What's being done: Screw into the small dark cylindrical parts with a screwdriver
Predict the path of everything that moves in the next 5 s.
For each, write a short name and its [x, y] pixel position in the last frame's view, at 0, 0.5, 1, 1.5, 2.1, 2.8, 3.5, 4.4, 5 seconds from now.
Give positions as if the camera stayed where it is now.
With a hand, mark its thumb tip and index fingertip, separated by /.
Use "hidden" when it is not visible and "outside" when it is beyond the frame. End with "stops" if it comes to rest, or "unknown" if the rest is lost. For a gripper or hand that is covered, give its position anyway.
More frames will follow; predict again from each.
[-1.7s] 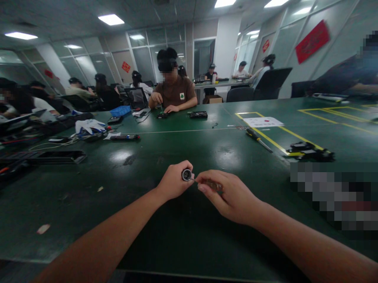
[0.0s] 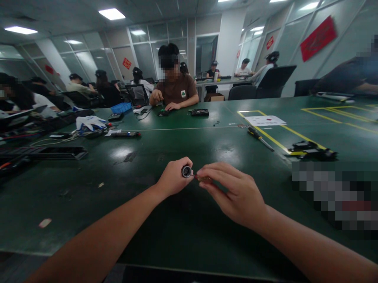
amber-handled screwdriver: [204, 178] [205, 174] [206, 171] [212, 173] stops
right hand: [204, 182]/[197, 175] [206, 178]/[202, 171] [205, 175]/[202, 164] [207, 174]/[205, 172] [205, 176]/[201, 172] [209, 172]/[206, 172] [205, 174]/[203, 173] [204, 177]/[200, 175] [207, 175]/[204, 172]

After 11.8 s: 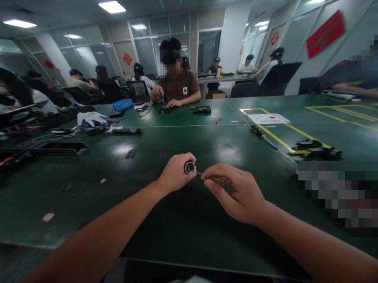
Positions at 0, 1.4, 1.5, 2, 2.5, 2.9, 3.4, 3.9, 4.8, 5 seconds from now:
right hand: [208, 182]/[203, 179] [209, 178]/[204, 175] [210, 177]/[204, 175] [209, 177]/[204, 175] [209, 177]/[204, 175] [208, 178]/[203, 175] [207, 178]/[202, 176] [208, 174]/[204, 172] [205, 179]/[199, 175] [206, 183]/[197, 178]

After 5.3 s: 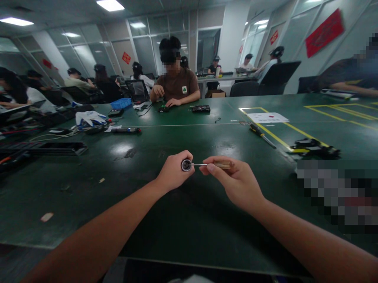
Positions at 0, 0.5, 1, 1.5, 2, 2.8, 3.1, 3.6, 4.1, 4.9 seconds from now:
amber-handled screwdriver: [211, 165] [212, 170] [213, 163] [216, 169] [214, 172] [214, 174] [216, 161] [215, 169] [212, 177] [211, 177]
right hand: [206, 166]/[203, 164] [205, 172]/[201, 171] [209, 160]/[206, 160] [207, 169]/[203, 169] [205, 174]/[200, 174] [204, 176]/[199, 175] [212, 160]/[209, 158] [208, 171]/[204, 172] [207, 179]/[200, 178] [206, 180]/[200, 180]

